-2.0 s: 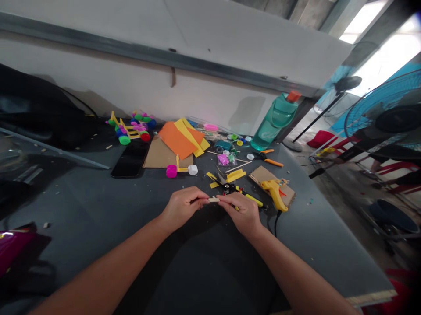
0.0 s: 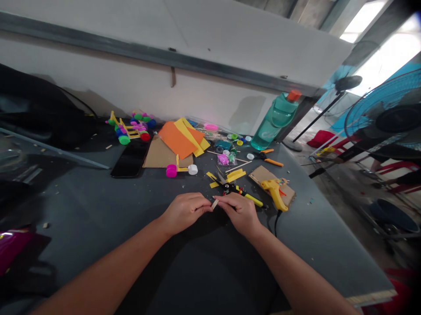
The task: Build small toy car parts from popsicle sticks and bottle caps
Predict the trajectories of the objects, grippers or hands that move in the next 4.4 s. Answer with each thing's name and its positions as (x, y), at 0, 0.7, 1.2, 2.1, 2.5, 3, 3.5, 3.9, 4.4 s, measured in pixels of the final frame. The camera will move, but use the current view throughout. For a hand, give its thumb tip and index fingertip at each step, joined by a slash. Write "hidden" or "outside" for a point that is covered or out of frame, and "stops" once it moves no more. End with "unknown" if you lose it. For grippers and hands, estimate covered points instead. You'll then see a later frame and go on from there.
left hand: (210, 207)/(212, 209) (210, 205)/(212, 206) (212, 206)/(213, 209) (210, 207)/(212, 209) (213, 210)/(211, 212) (212, 211)/(211, 212) (210, 203)/(208, 205) (211, 199)/(211, 198) (214, 207)/(216, 190)
right hand: (221, 201)/(213, 198) (221, 201)/(216, 197) (220, 200)/(217, 196) (220, 200)/(217, 201) (221, 201)/(218, 203) (221, 201)/(218, 205) stops

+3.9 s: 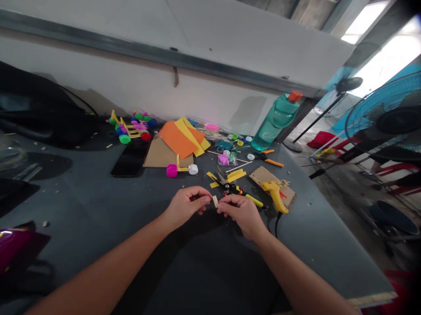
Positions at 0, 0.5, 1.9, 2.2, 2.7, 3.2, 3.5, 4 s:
small wooden popsicle stick piece: (215, 201) (215, 200) (202, 189) (203, 193) (201, 186) stops
yellow hot glue gun: (274, 192) (274, 192) (274, 190) (272, 190) (247, 192) (233, 200) stops
left hand: (211, 199)/(211, 198) (214, 207)/(217, 190) (201, 195)/(204, 185) (201, 199)/(205, 187) (199, 194)/(203, 182) stops
right hand: (218, 205)/(218, 207) (218, 205)/(218, 208) (269, 188)/(282, 186) (267, 193)/(276, 193) (244, 199)/(233, 202) (229, 206)/(223, 215) (228, 205)/(223, 215) (228, 207)/(226, 218)

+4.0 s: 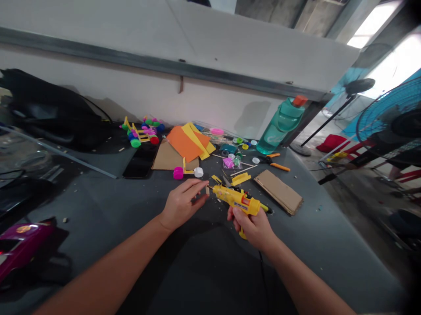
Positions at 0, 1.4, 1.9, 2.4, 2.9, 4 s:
small wooden popsicle stick piece: (207, 191) (207, 191) (204, 186) (202, 184) (194, 178) (225, 212)
yellow hot glue gun: (237, 203) (237, 203) (236, 204) (235, 204) (262, 186) (250, 189)
left hand: (205, 196)/(210, 184) (205, 197)/(209, 184) (203, 193)/(206, 181) (202, 190)/(203, 180) (195, 184)/(196, 175) (225, 214)/(229, 209)
right hand: (232, 209)/(230, 220) (231, 209)/(229, 219) (230, 210)/(229, 220) (230, 211)/(229, 220) (257, 185)/(249, 186) (238, 202)/(230, 186)

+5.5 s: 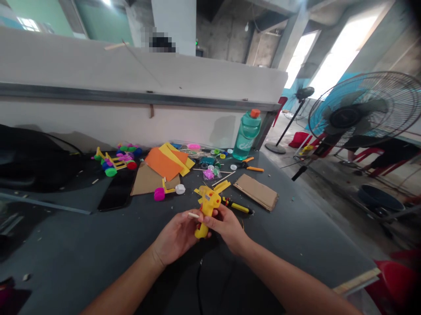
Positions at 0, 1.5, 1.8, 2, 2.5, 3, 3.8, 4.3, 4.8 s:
small wooden popsicle stick piece: (193, 215) (199, 218) (195, 216) (192, 211) (193, 213) (192, 215) (191, 208) (185, 209) (189, 211)
yellow hot glue gun: (208, 205) (198, 199) (196, 195) (193, 192) (194, 193) (193, 193) (192, 190) (194, 198) (196, 197)
long translucent glue stick: hidden hidden hidden hidden hidden hidden (276, 157) (271, 245) (270, 252)
left hand: (191, 213)/(201, 221) (199, 219)/(202, 221) (196, 216)/(200, 218) (192, 212)/(197, 213) (193, 214)/(197, 214) (192, 215)/(197, 216) (190, 207)/(194, 209) (183, 209)/(190, 212) (187, 210)/(195, 213)
right hand: (203, 220)/(204, 212) (212, 158)/(212, 154) (209, 151)/(210, 148) (208, 152)/(209, 148) (206, 150)/(207, 148) (211, 148)/(211, 148) (226, 169)/(228, 167) (230, 208)/(224, 209) (227, 218)/(221, 220)

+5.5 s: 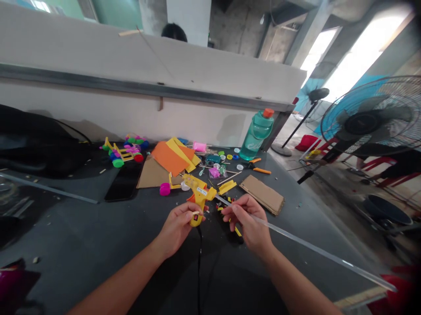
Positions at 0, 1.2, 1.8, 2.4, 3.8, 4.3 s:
small wooden popsicle stick piece: (196, 213) (201, 220) (198, 217) (192, 209) (202, 218) (204, 222)
yellow hot glue gun: (200, 192) (200, 195) (199, 194) (192, 190) (206, 196) (211, 194)
long translucent glue stick: (299, 241) (286, 235) (258, 216) (246, 208) (261, 219) (264, 219)
left hand: (194, 213)/(200, 213) (200, 220)/(205, 219) (198, 216)/(203, 217) (191, 208)/(197, 208) (201, 218)/(207, 219) (203, 221)/(208, 225)
right hand: (232, 204)/(235, 208) (227, 201)/(228, 203) (223, 203)/(227, 198) (232, 201)/(228, 198) (206, 215)/(205, 212) (213, 210)/(210, 210)

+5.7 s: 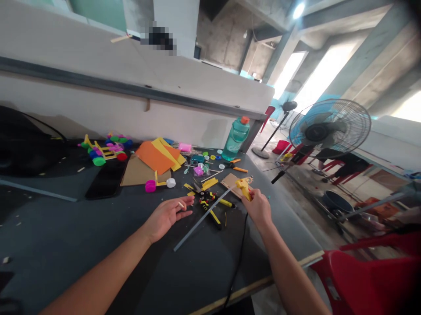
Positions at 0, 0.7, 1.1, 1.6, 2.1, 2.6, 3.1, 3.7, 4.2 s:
small wooden popsicle stick piece: (181, 205) (184, 205) (185, 205) (190, 207) (193, 210) (192, 210) (194, 206) stops
left hand: (179, 202)/(184, 209) (182, 205)/(188, 208) (186, 207)/(188, 203) (189, 212)/(193, 200) (190, 216)/(197, 201) (189, 217)/(198, 201) (190, 212)/(196, 202) (188, 207)/(192, 208) (188, 207)/(194, 205)
right hand: (246, 197)/(249, 195) (244, 198)/(249, 196) (202, 201)/(200, 193) (196, 207)/(192, 205) (197, 204)/(193, 212) (195, 208)/(194, 210) (197, 204)/(197, 206) (197, 205)/(194, 200) (197, 204)/(193, 203)

